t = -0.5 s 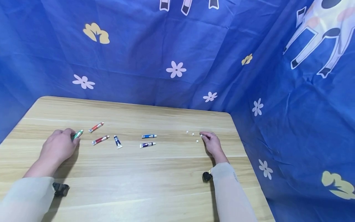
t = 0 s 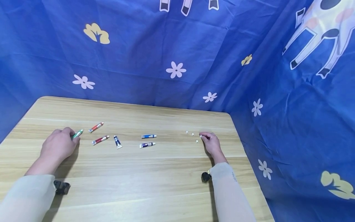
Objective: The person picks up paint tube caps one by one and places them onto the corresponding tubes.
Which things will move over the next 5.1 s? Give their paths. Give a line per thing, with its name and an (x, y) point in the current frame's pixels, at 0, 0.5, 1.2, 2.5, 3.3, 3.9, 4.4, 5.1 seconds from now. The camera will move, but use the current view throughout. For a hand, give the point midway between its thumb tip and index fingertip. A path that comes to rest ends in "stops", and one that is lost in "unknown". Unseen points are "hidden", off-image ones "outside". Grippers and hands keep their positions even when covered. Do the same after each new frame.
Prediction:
green paint tube: (78, 134) (78, 135) (74, 136) (87, 145) (97, 149) (103, 147) (109, 147) (124, 146)
small white cap: (201, 136) (202, 136) (204, 136) (211, 134) (218, 135) (217, 137) (209, 139) (196, 139)
left hand: (62, 136) (61, 138) (58, 138) (74, 148) (79, 150) (85, 151) (92, 150) (107, 149)
right hand: (191, 135) (191, 136) (194, 135) (203, 134) (210, 136) (208, 138) (201, 138) (187, 139)

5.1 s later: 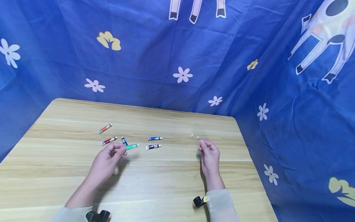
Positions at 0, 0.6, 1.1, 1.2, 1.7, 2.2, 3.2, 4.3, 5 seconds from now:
green paint tube: (131, 147) (142, 150) (145, 152) (147, 153) (151, 158) stops
small white cap: (201, 141) (184, 145) (174, 149) (171, 151) (161, 156) (160, 158) stops
left hand: (115, 149) (126, 153) (130, 153) (132, 154) (135, 159) stops
right hand: (192, 142) (175, 146) (165, 150) (162, 151) (151, 157) (149, 158) (151, 161) (150, 161) (149, 160)

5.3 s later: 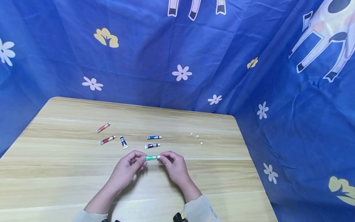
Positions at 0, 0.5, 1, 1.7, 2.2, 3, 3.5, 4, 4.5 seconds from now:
left hand: (136, 159) (139, 159) (140, 161) (140, 161) (141, 159) (140, 156) (137, 156) (126, 155) (118, 152)
right hand: (149, 158) (150, 158) (150, 160) (151, 161) (157, 157) (175, 148) (185, 144) (195, 141) (198, 140)

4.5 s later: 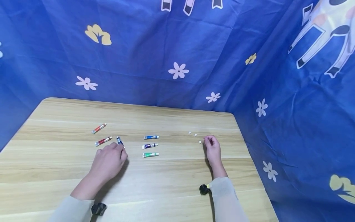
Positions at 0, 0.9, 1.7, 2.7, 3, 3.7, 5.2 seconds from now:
dark blue paint tube: (120, 142) (120, 142) (119, 139) (121, 142) (121, 144) (120, 152) (136, 155)
small white cap: (200, 142) (200, 142) (200, 142) (200, 141) (201, 141) (207, 138) (197, 142)
left hand: (114, 153) (109, 144) (106, 141) (108, 145) (110, 148) (111, 155) (124, 158)
right hand: (196, 139) (192, 140) (190, 141) (190, 141) (191, 140) (197, 137) (187, 141)

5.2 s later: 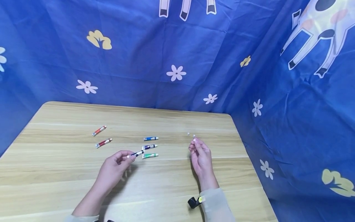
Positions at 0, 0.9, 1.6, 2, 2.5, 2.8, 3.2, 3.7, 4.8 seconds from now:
dark blue paint tube: (136, 154) (147, 156) (151, 158) (151, 159) (152, 160) (153, 160) (152, 161) stops
small white cap: (195, 140) (170, 150) (160, 156) (159, 157) (160, 159) (161, 160) (161, 159) stops
left hand: (125, 157) (135, 158) (140, 160) (139, 160) (141, 162) (141, 163) (140, 162) stops
right hand: (186, 140) (161, 151) (150, 156) (149, 157) (150, 158) (151, 159) (153, 158) (149, 159) (147, 160)

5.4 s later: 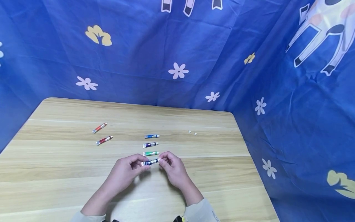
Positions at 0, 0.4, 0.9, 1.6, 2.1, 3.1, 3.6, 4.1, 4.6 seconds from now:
left hand: (139, 165) (140, 167) (138, 167) (139, 165) (134, 158) (93, 145) (89, 141) stops
right hand: (148, 162) (148, 163) (149, 164) (155, 165) (156, 166) (176, 152) (189, 144) (191, 139) (187, 134)

